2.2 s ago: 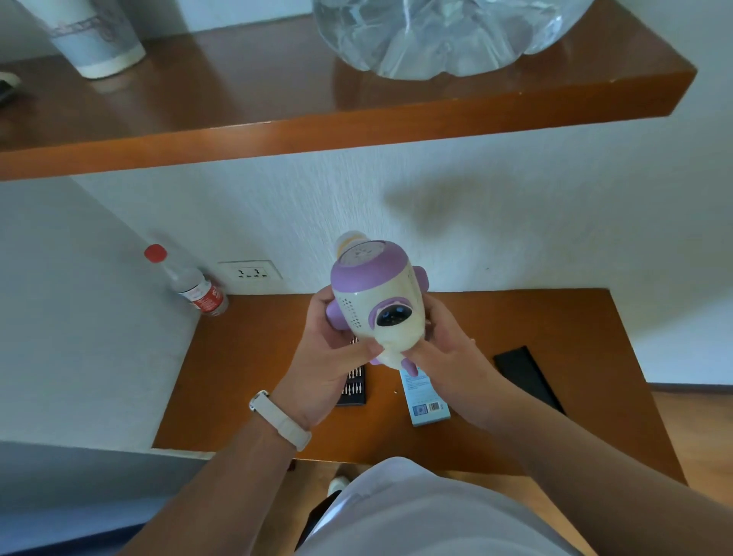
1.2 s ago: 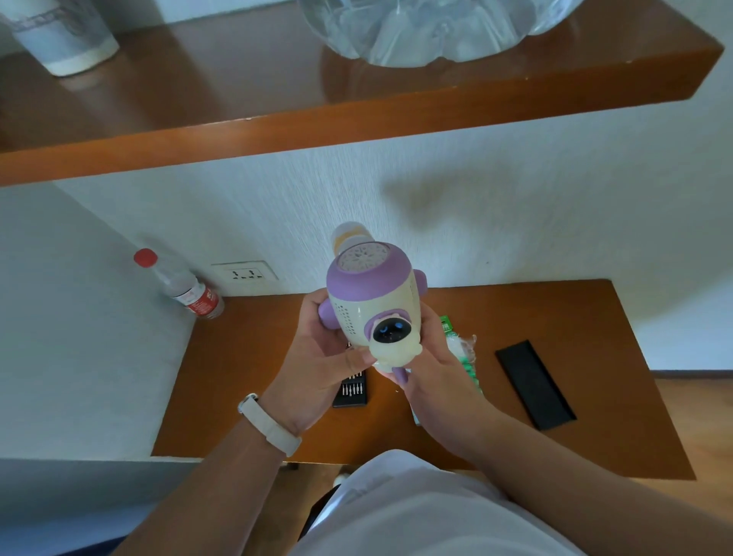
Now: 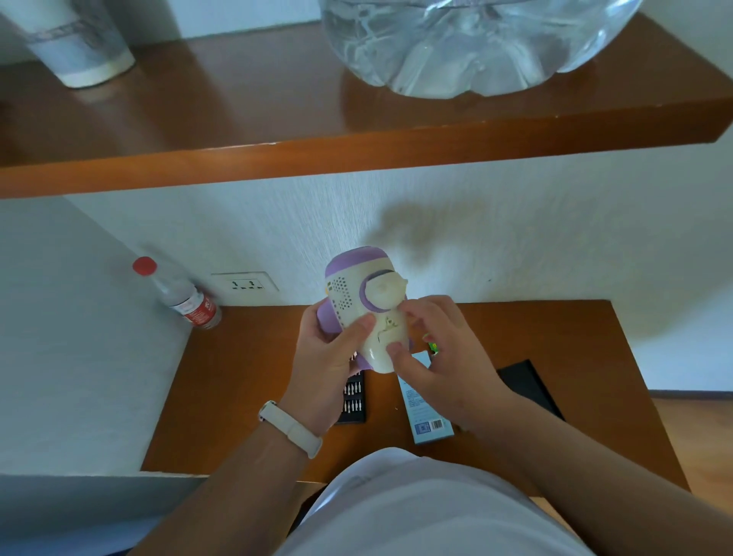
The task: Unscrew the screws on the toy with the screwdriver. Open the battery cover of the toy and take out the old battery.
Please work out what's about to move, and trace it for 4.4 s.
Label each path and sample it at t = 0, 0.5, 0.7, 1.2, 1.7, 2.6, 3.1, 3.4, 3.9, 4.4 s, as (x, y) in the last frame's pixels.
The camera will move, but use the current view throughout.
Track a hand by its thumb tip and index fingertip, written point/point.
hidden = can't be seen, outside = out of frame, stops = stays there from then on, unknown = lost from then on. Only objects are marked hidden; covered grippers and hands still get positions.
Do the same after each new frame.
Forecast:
white and purple toy: (366, 307) (353, 297) (355, 300) (342, 314) (256, 334) (183, 361) (201, 358) (228, 334) (304, 325) (358, 303)
small white battery cover: (392, 342) (385, 329) (391, 329) (386, 331) (317, 343) (288, 372) (262, 372) hidden hidden hidden
bunch of green and gold batteries: hidden hidden hidden (372, 342) (280, 357) (197, 384) (215, 382) (242, 366) (308, 369) (366, 345)
left hand: (370, 320)/(346, 297) (363, 307)/(335, 292) (369, 309)/(338, 297) (348, 322)/(321, 314) (254, 341)/(249, 328) (174, 366)/(191, 356) (193, 360)/(207, 350) (218, 341)/(228, 325) (304, 337)/(295, 313) (365, 327)/(343, 283)
right hand: (389, 345)/(394, 310) (370, 349)/(376, 303) (372, 349)/(379, 313) (371, 347)/(375, 315) (323, 341)/(312, 340) (300, 370)/(297, 375) (292, 370)/(286, 367) (292, 347)/(276, 350) (328, 324)/(308, 346) (380, 310)/(355, 317)

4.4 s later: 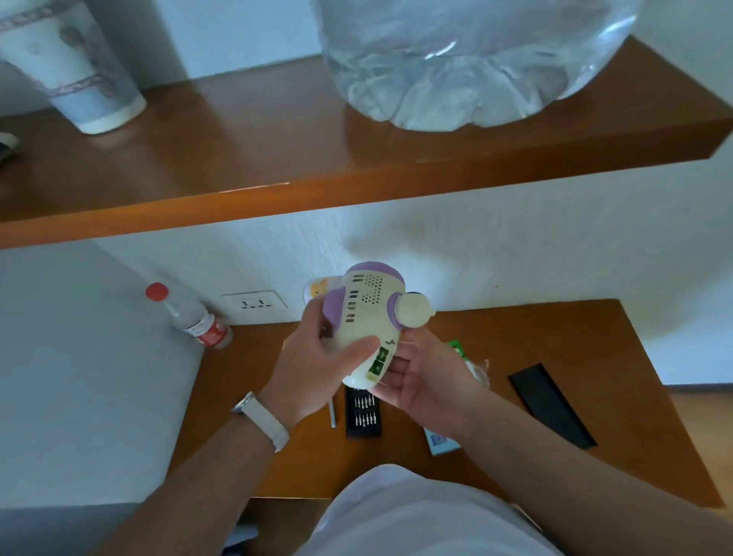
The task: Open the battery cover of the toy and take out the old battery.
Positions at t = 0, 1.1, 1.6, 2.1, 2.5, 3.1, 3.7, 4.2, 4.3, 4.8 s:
white and purple toy: (369, 320) (367, 298) (378, 303) (366, 301) (373, 310) (380, 307) (382, 305) (349, 310) (336, 314) (245, 353)
bunch of green and gold batteries: (379, 361) (401, 360) (402, 364) (398, 360) (396, 367) (397, 368) (398, 364) (390, 367) (386, 369) (316, 391)
left hand: (377, 343)/(352, 300) (391, 319)/(337, 275) (399, 328)/(350, 281) (392, 323)/(336, 279) (390, 340)/(346, 294) (391, 339)/(349, 291) (393, 336)/(353, 290) (368, 324)/(327, 292) (347, 326)/(318, 306) (234, 359)/(244, 342)
right hand: (390, 325)/(366, 332) (393, 335)/(381, 340) (386, 340)/(377, 332) (392, 336)/(384, 344) (382, 342)/(372, 330) (384, 338)/(374, 325) (382, 333)/(376, 321) (371, 353)/(362, 339) (369, 358)/(356, 340) (300, 359)/(293, 378)

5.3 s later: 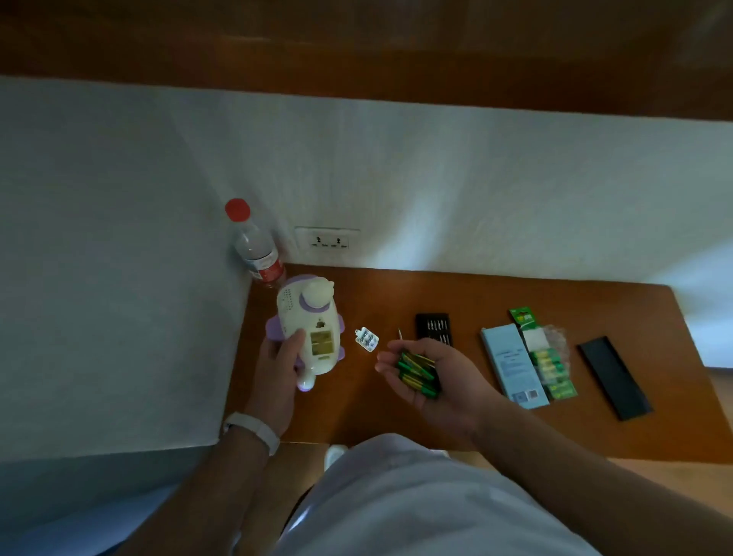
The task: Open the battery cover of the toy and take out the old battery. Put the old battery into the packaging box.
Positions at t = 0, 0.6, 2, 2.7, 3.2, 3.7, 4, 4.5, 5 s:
bunch of green and gold batteries: (418, 374) (412, 387) (476, 397) (635, 403) (666, 407) (658, 400) (634, 379) (609, 369) (595, 379)
light blue cardboard box: (514, 366) (514, 366) (514, 366) (514, 366) (510, 368) (526, 360) (582, 360) (572, 351) (539, 351)
left hand: (310, 329)/(299, 315) (315, 342)/(320, 321) (369, 417)/(358, 391) (527, 376)/(500, 354) (530, 350)/(490, 335) (544, 342)/(515, 331) (609, 350)/(577, 319) (574, 378)/(591, 325) (545, 376)/(562, 321)
right hand: (401, 348)/(385, 349) (395, 365)/(386, 362) (463, 379)/(443, 372) (622, 384)/(603, 381) (653, 385)/(638, 383) (646, 378)/(630, 375) (620, 357)/(609, 355) (593, 338)/(567, 339) (563, 351)/(553, 353)

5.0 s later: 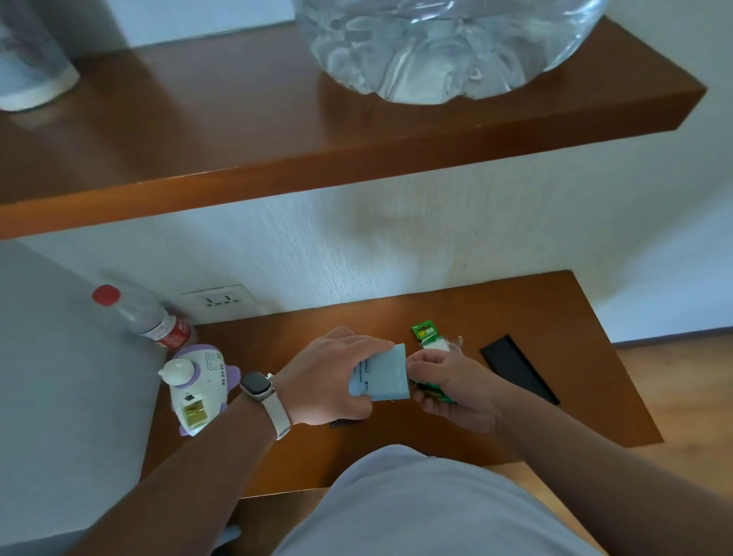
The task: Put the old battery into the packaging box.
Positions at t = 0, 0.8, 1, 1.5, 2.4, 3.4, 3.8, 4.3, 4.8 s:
bunch of green and gold batteries: (435, 391) (429, 378) (429, 380) (439, 371) (442, 366) (448, 362) (442, 373) (456, 366) (469, 359)
light blue cardboard box: (380, 374) (370, 380) (370, 382) (380, 370) (381, 351) (393, 366) (401, 376) (408, 380) (414, 377)
left hand: (374, 400)/(395, 341) (386, 401)/(391, 341) (386, 403)/(390, 358) (395, 398)/(394, 325) (376, 377)/(384, 313) (402, 385)/(410, 320) (412, 398)/(418, 329) (420, 403)/(422, 335) (419, 401)/(423, 332)
right hand: (401, 370)/(397, 373) (401, 347)/(388, 352) (400, 352)/(388, 357) (415, 337)/(402, 348) (422, 340)/(411, 336) (432, 338)/(426, 338) (424, 356)/(424, 356) (416, 356)/(422, 360) (455, 356)/(442, 343)

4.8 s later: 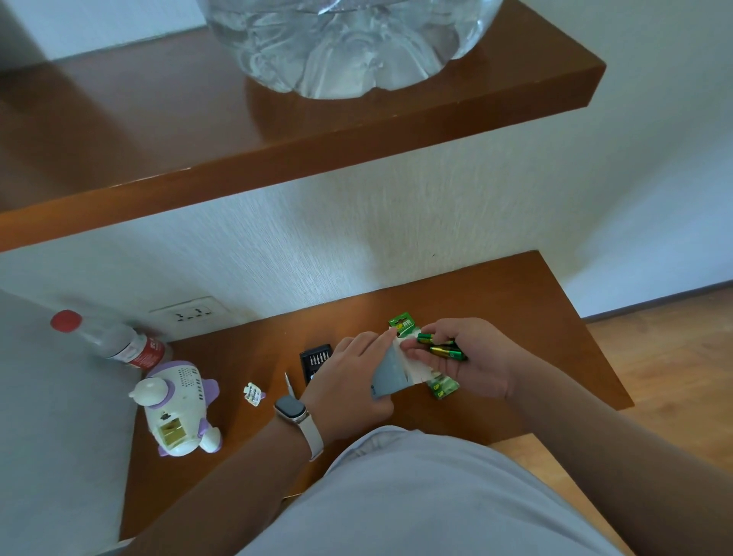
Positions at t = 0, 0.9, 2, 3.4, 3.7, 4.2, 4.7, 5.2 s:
light blue cardboard box: (391, 370) (394, 365) (387, 357) (373, 341) (377, 340) (376, 350) (385, 348) (394, 350)
left hand: (396, 393)/(394, 325) (401, 390)/(395, 324) (399, 381)/(384, 315) (387, 363)/(365, 317) (383, 362)/(361, 325) (389, 371)/(363, 325) (406, 366)/(372, 321) (394, 334)/(386, 309)
right hand: (427, 345)/(414, 333) (412, 350)/(409, 351) (392, 339)/(399, 338) (378, 330)/(378, 315) (377, 328)/(383, 318) (380, 338)/(377, 329) (388, 350)/(383, 329) (408, 315)/(408, 327)

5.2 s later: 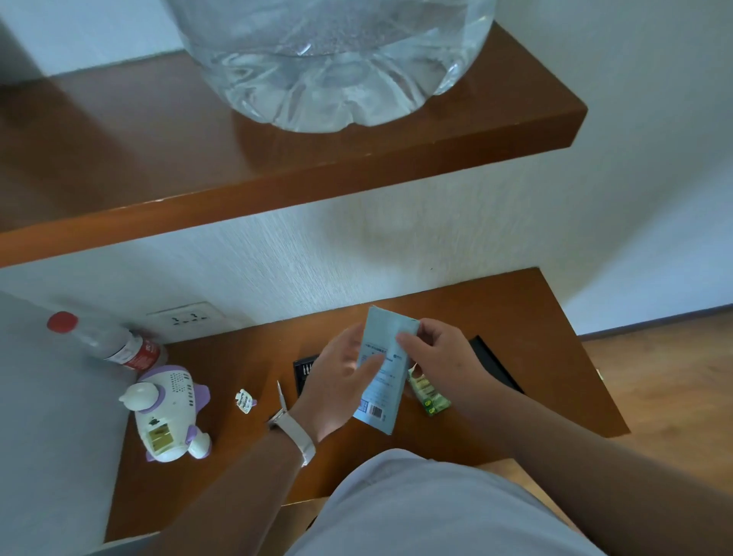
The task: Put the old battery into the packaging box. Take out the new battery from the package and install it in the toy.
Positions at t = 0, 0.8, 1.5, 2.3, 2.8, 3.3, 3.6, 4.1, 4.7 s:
light blue cardboard box: (383, 369) (376, 390) (372, 380) stops
slim silver screwdriver: (282, 397) (282, 397) (282, 397) (264, 405) (260, 402) (270, 397) (290, 399) (374, 381) (472, 359)
left hand: (384, 352)/(378, 325) (368, 409)/(369, 393) (371, 400)/(361, 377) (288, 415)/(287, 421) (290, 409)/(285, 421) (305, 413)/(303, 420) (327, 419)/(326, 428) (394, 406)/(386, 414) (444, 397)/(446, 400)
right hand: (399, 333)/(398, 345) (392, 405)/(385, 396) (390, 402)/(384, 376) (347, 417)/(347, 398) (339, 415)/(339, 400) (325, 410)/(326, 402) (326, 400)/(323, 406) (389, 395)/(389, 402) (457, 373)/(456, 392)

